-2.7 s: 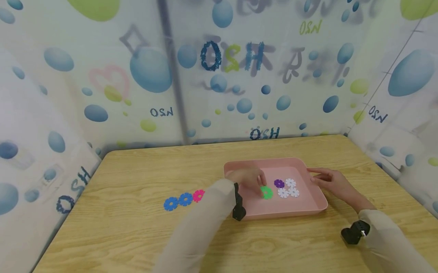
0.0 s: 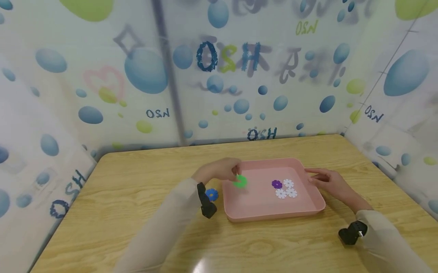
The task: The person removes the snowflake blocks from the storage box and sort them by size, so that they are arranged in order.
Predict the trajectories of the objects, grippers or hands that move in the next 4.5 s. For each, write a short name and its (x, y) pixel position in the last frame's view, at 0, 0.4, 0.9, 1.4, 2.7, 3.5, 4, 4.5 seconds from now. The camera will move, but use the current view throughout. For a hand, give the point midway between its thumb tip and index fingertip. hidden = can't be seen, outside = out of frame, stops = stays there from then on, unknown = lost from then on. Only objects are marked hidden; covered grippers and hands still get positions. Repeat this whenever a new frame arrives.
green snowflake block: (240, 182) (225, 180) (196, 182) (166, 188) (153, 209) stops
left hand: (236, 178) (220, 176) (191, 178) (162, 184) (149, 205) (154, 199) (182, 185) (217, 179)

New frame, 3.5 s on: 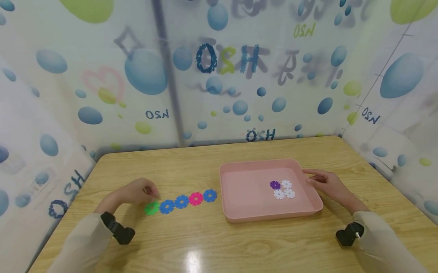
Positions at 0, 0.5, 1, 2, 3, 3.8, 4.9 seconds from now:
purple snowflake block: (275, 185) (275, 185) (275, 185) (275, 185) (276, 184) (275, 184) (247, 176)
left hand: (153, 199) (181, 185) (216, 180) (261, 186) (272, 186) (271, 185) (243, 174)

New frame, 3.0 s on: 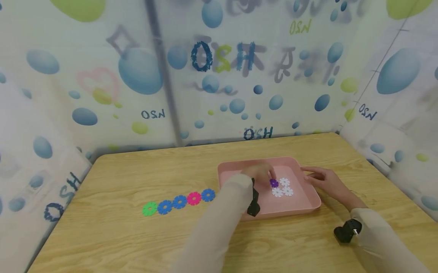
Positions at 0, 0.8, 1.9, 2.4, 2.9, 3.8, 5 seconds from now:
purple snowflake block: (274, 183) (273, 182) (245, 174) (222, 176) (200, 180) (152, 202) (135, 210)
left hand: (270, 184) (269, 183) (241, 173) (218, 173) (195, 177) (148, 200) (131, 207)

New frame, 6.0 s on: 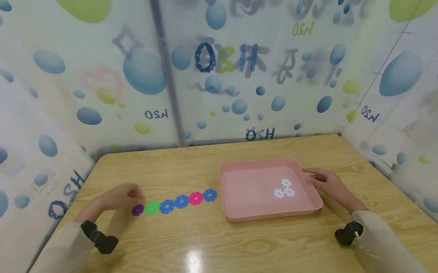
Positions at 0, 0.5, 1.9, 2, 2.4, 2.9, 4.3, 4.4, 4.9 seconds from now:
white snowflake block: (279, 193) (279, 193) (279, 193) (279, 193) (282, 193) (279, 192) (207, 181) (200, 184) (163, 195)
left hand: (137, 201) (176, 183) (274, 191) (274, 192) (275, 194) (273, 192) (203, 179) (195, 181) (161, 192)

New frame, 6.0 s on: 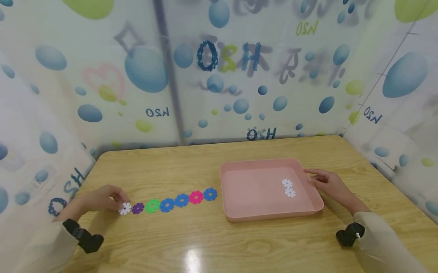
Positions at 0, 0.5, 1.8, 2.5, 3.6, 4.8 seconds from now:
left hand: (121, 206) (121, 205) (199, 185) (244, 185) (283, 191) (288, 193)

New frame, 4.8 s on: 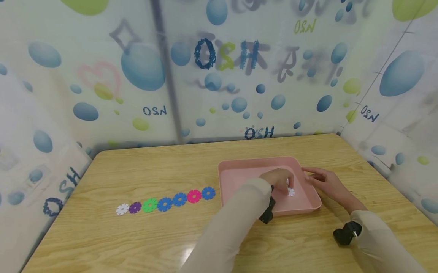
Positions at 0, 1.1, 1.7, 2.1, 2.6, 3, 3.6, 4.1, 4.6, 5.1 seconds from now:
white snowflake block: (291, 192) (287, 191) (269, 187) (253, 191) (224, 190) (195, 190) (145, 196) (116, 206) (107, 211) (110, 210)
left hand: (286, 191) (282, 189) (266, 185) (250, 189) (222, 187) (192, 188) (142, 194) (112, 203) (103, 208) (106, 207)

